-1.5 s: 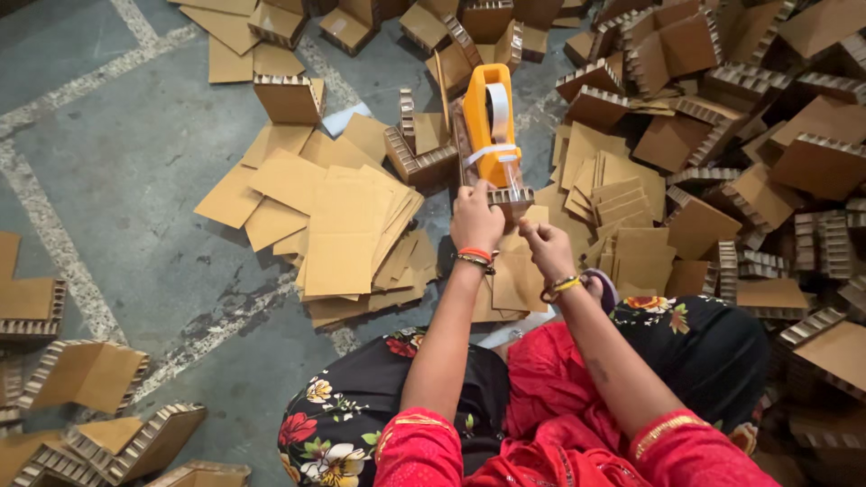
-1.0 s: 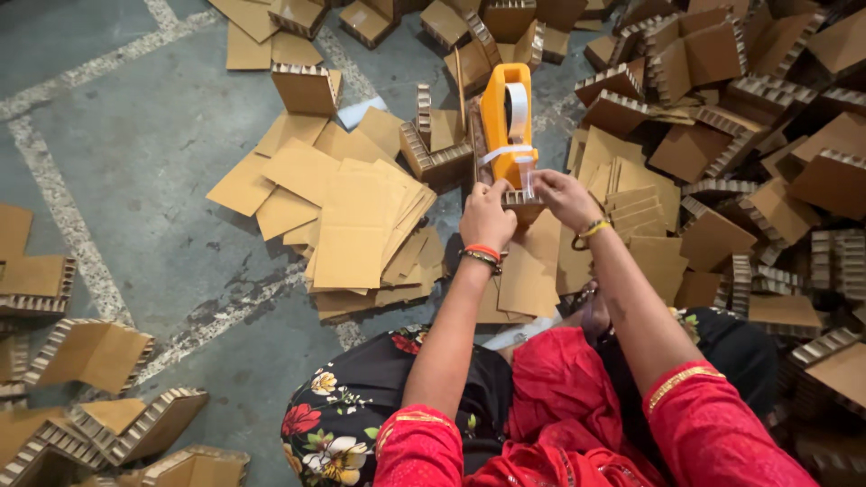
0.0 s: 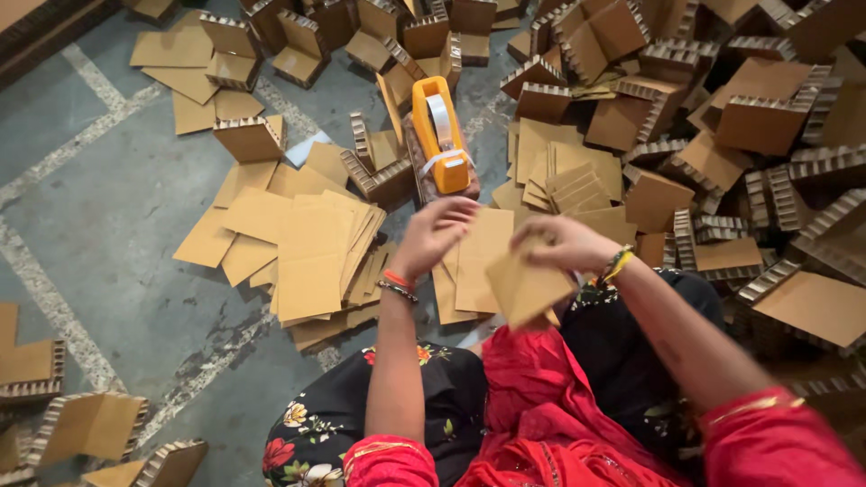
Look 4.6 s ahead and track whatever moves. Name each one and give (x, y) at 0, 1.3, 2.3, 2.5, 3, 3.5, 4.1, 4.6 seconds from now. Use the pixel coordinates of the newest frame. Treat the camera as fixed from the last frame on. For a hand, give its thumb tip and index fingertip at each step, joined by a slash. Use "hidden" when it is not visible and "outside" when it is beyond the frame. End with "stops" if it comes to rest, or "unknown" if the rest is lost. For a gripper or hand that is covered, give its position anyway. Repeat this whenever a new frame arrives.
honeycomb cardboard corner piece: hidden (619, 149) (516, 254) (505, 260) (488, 286) (473, 273) (470, 248) (470, 248)
long creased cardboard sheet: (483, 257) (483, 257) (483, 257) (463, 240) (469, 232) (457, 223) hidden hidden
left hand: (462, 229)/(473, 207) (467, 252)/(451, 212) (449, 244)/(442, 220) (450, 243)/(444, 218) (455, 234)/(449, 217) (472, 236)/(467, 225) (441, 235)/(458, 214) (441, 237)/(459, 213)
right hand: (532, 257)/(518, 246) (625, 157)/(638, 121) (517, 241)/(500, 230) (523, 240)/(515, 224) (505, 272)/(493, 257) (489, 254)/(476, 232) (551, 191)/(566, 164) (573, 174)/(582, 150)

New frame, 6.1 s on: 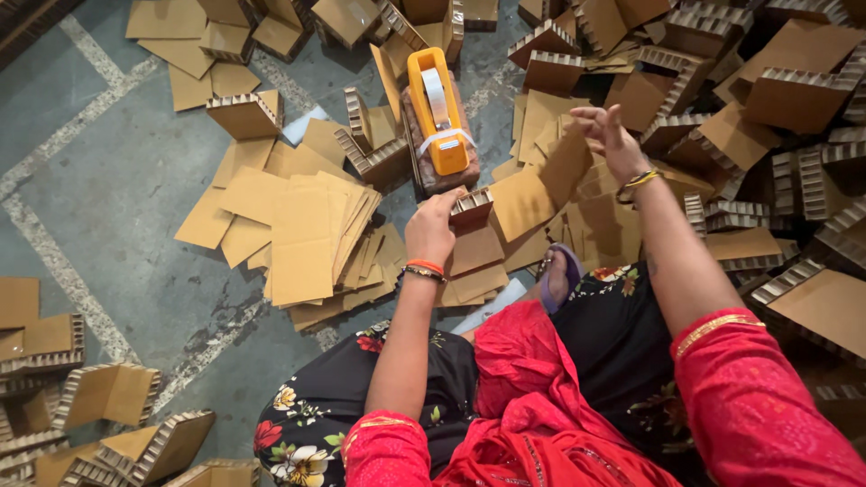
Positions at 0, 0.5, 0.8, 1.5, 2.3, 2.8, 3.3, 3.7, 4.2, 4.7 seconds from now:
honeycomb cardboard corner piece: (472, 230) (470, 228) (470, 228) (472, 231) (468, 230) (466, 220) (465, 209) (468, 207) (468, 216) (482, 215)
creased cardboard sheet: (544, 187) (521, 206) (478, 240) (478, 251) (469, 251) (465, 240) (466, 231) (462, 235) (470, 236) (479, 233)
creased cardboard sheet: hidden hidden hidden (526, 207) (591, 143) stops
left hand: (442, 219)/(460, 191) (446, 215)/(465, 193) (458, 233)/(460, 197) (448, 236)/(456, 201) (440, 227)/(456, 200) (441, 222)/(450, 191) (441, 207)/(452, 180) (439, 205)/(454, 181) (440, 203)/(456, 184) (456, 206)/(464, 190)
right hand: (612, 115)/(573, 121) (539, 219)/(534, 207) (489, 240)/(507, 208) (522, 214)/(518, 175) (477, 241)/(470, 195) (473, 221)/(476, 196) (447, 126)/(461, 133) (474, 203)/(486, 217) (472, 183)/(472, 163) (478, 182)/(483, 184)

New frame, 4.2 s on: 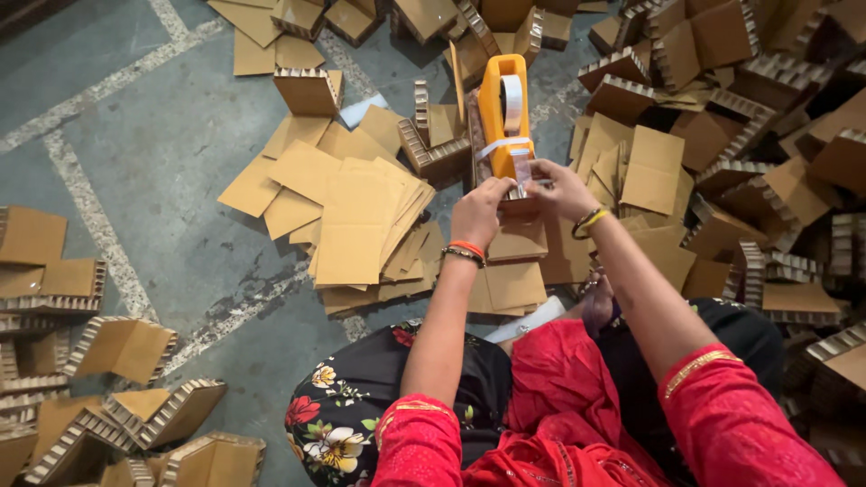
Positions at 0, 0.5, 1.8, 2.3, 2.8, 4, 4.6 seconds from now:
honeycomb cardboard corner piece: (518, 216) (527, 219) (508, 214) (513, 210) (520, 203) (532, 203) (522, 207)
left hand: (492, 200)/(512, 183) (509, 204)/(521, 191) (491, 211)/(479, 169) (483, 202)/(499, 181) (489, 198)/(502, 176) (496, 196)/(517, 173) (492, 196)/(512, 176)
right hand: (523, 186)/(524, 168) (524, 187)/(527, 191) (528, 212)/(524, 190) (519, 128)/(528, 134) (536, 193)/(540, 207) (529, 212)/(555, 178) (536, 188)/(544, 181)

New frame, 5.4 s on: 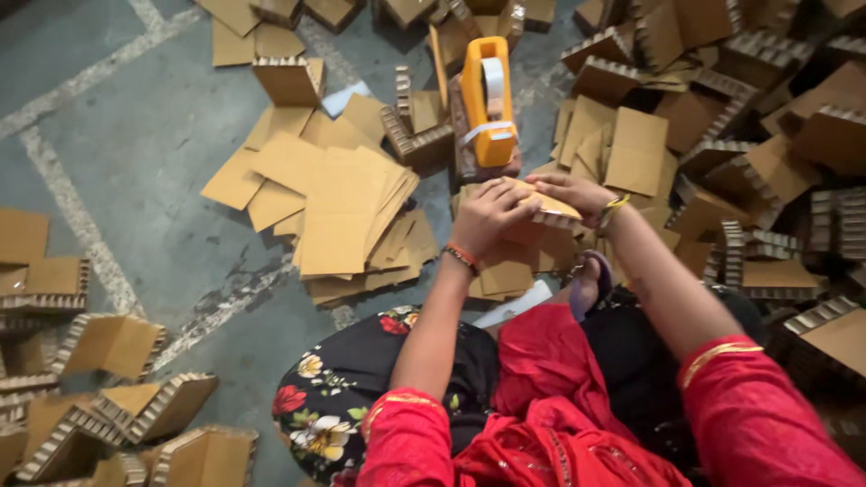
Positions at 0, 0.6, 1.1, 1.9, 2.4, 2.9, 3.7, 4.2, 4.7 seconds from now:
honeycomb cardboard corner piece: (539, 214) (504, 199) (509, 199) (515, 190) (525, 200) (542, 235) hidden hidden hidden
honeycomb cardboard corner piece: hidden hidden hidden hidden hidden hidden hidden (719, 116) (499, 222)
left hand: (522, 209)/(539, 196) (485, 211)/(485, 164) (489, 203)/(488, 173) (491, 197)/(490, 170) (501, 204)/(509, 178) (511, 211)/(512, 175) (484, 213)/(469, 182) (484, 216)/(467, 179) (476, 214)/(467, 178)
right hand: (539, 184)/(527, 183) (508, 207)/(517, 186) (499, 121)/(514, 123) (511, 191)/(520, 167) (519, 176)/(517, 185) (551, 204)/(541, 210) (714, 151)/(713, 131) (737, 113)/(759, 99) (508, 265)/(493, 247)

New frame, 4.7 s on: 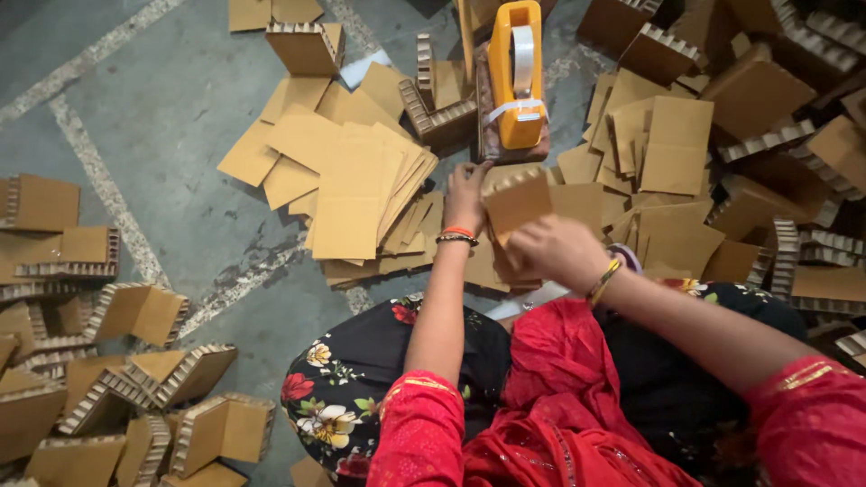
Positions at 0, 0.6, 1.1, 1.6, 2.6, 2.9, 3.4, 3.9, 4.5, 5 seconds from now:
honeycomb cardboard corner piece: (518, 216) (517, 248) (515, 235) (519, 223) (523, 222) (521, 209) (523, 197) (527, 190) (531, 194) (542, 203)
creased cardboard sheet: (677, 145) (677, 145) (677, 145) (667, 141) (519, 244) (517, 235) (520, 219) (516, 221) (521, 220) hidden
long creased cardboard sheet: (506, 180) (489, 205) (512, 195) hidden hidden hidden hidden hidden hidden hidden
left hand: (497, 202)/(489, 163) (509, 202)/(496, 166) (508, 247)/(513, 210) (505, 225)/(521, 194) (502, 235)/(526, 193) (517, 219)/(517, 188) (502, 196)/(513, 170) (503, 189)/(516, 163) (501, 187)/(522, 162) (519, 201)/(535, 193)
right hand: (526, 263)/(510, 244) (525, 234)/(520, 222) (511, 219)/(499, 193) (645, 162)/(710, 111) (531, 220)/(541, 190) (521, 215)/(531, 189) (523, 101)/(534, 105) (542, 189)/(547, 201) (535, 140)/(540, 142) (557, 170)/(552, 170)

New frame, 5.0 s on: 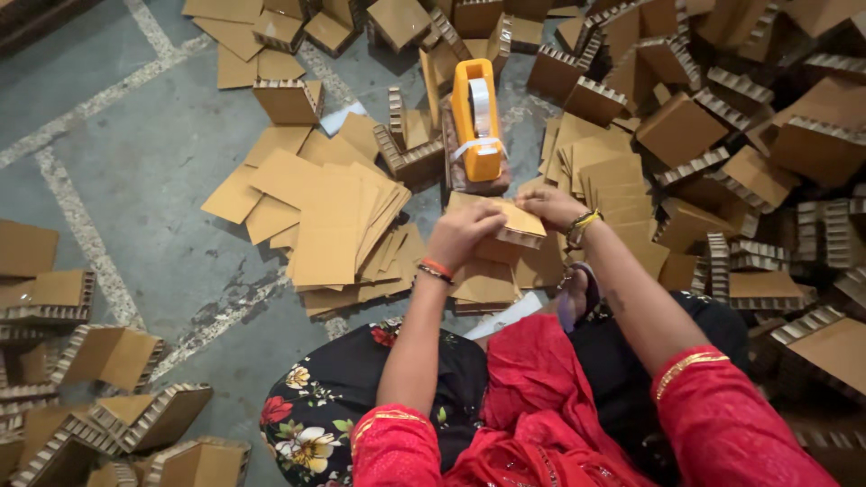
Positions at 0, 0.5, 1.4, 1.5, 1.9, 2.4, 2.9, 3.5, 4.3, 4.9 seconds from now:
honeycomb cardboard corner piece: (509, 229) (468, 175) (490, 218) (493, 215) (499, 214) (498, 211) (498, 214) (520, 211) (500, 210) (493, 201)
left hand: (488, 225)/(502, 217) (459, 197)/(431, 185) (465, 213)/(482, 194) (467, 212)/(481, 194) (469, 212)/(485, 189) (468, 207)/(487, 185) (474, 207)/(491, 187) (495, 219)/(515, 195) (475, 209)/(495, 191) (488, 204)/(495, 186)
right hand: (521, 200)/(517, 200) (485, 203)/(501, 181) (496, 127)/(508, 135) (515, 144)/(519, 159) (510, 211)/(523, 213) (498, 168)/(503, 169) (502, 181)/(510, 180) (534, 176)/(527, 156) (502, 206)/(509, 194) (500, 155)/(506, 166)

